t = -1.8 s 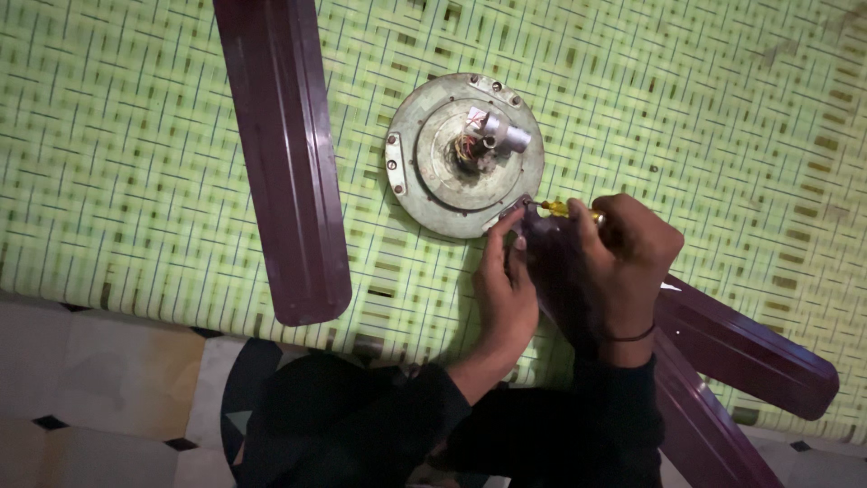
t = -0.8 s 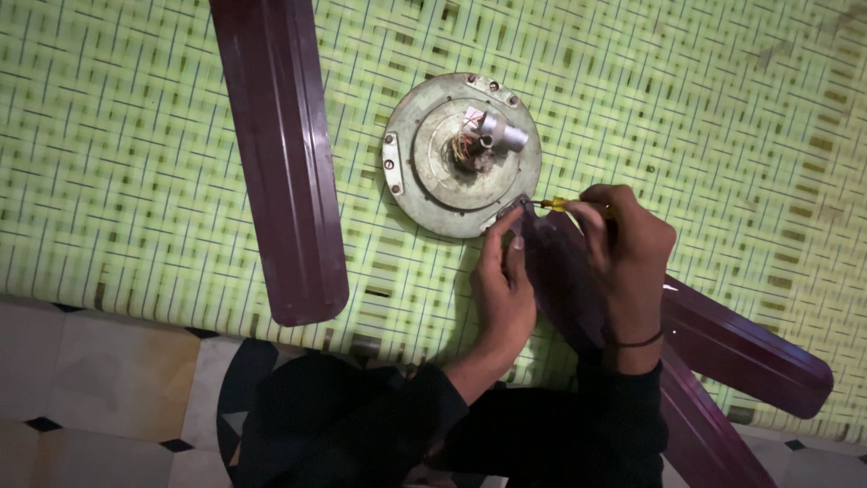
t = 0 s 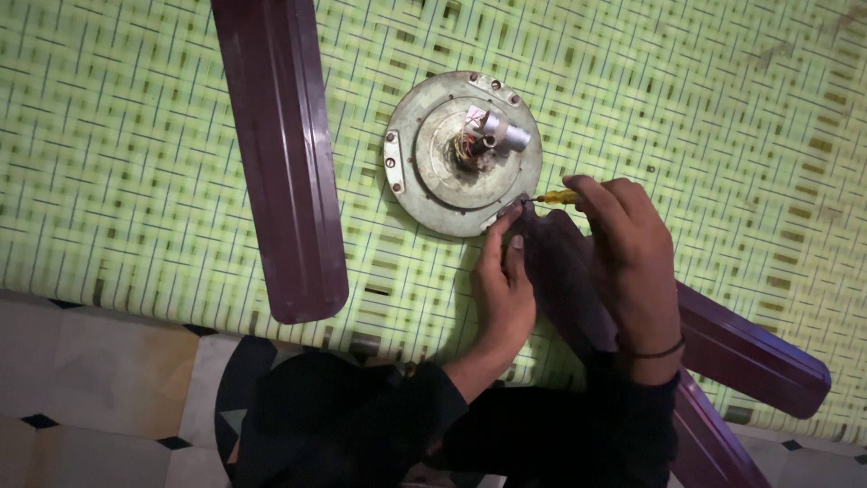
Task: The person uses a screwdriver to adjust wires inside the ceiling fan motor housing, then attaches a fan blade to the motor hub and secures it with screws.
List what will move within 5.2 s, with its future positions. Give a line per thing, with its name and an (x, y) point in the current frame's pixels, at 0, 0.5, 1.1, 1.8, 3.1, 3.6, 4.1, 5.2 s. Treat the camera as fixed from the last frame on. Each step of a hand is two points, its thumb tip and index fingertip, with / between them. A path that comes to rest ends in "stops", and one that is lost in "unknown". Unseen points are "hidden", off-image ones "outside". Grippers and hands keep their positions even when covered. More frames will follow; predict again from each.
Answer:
right hand: (580, 217)/(573, 182) (584, 197)/(598, 182) (576, 190)/(599, 171) (575, 201)/(598, 216) (575, 204)/(587, 195) (566, 199)/(595, 196) (572, 194)/(586, 188) (579, 198)/(597, 188)

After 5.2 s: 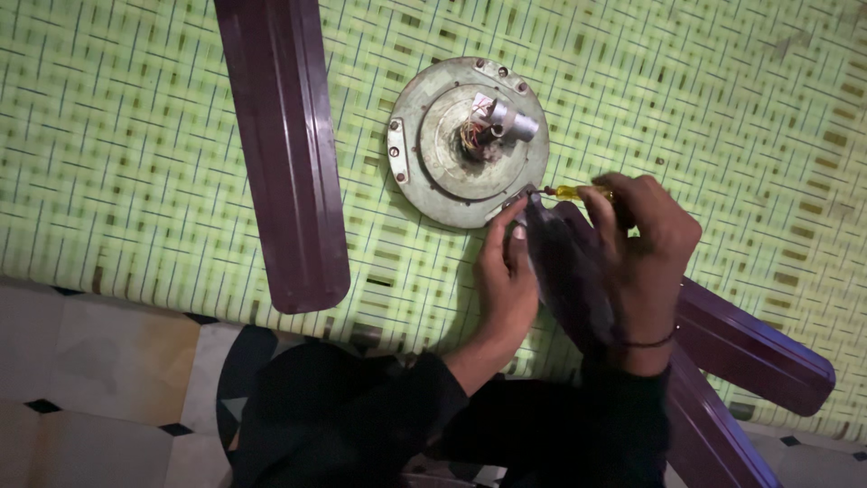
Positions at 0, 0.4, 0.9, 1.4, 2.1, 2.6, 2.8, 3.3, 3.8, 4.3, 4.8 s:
right hand: (584, 191)/(602, 180) (575, 203)/(588, 179) (587, 197)/(596, 182) (560, 202)/(571, 181) (576, 206)/(583, 184) (594, 193)/(598, 185) (582, 197)/(594, 188) (590, 197)/(599, 185) (582, 198)/(594, 191) (568, 194)/(585, 186) (584, 180)/(604, 191)

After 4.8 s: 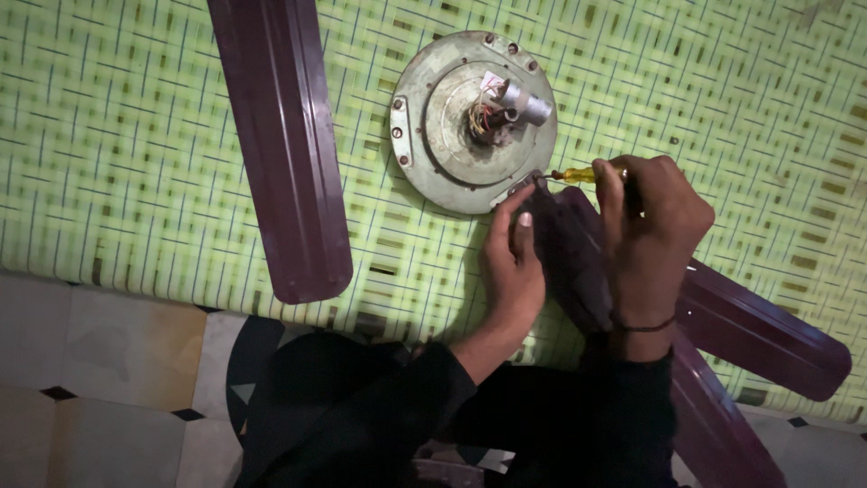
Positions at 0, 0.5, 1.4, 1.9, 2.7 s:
yellow-handled screwdriver: (581, 175) (608, 157) (641, 179) hidden hidden
maroon fan blade: (661, 338) (635, 315) (631, 305) (631, 305) (655, 289)
left hand: (525, 216)/(531, 188) (525, 213)/(532, 187) (452, 206)/(461, 213) (448, 204)/(482, 210) (477, 208)/(511, 216)
right hand: (592, 161)/(613, 173) (641, 153)/(645, 170) (665, 143)/(643, 159) (604, 159)/(620, 160) (539, 246)/(580, 150)

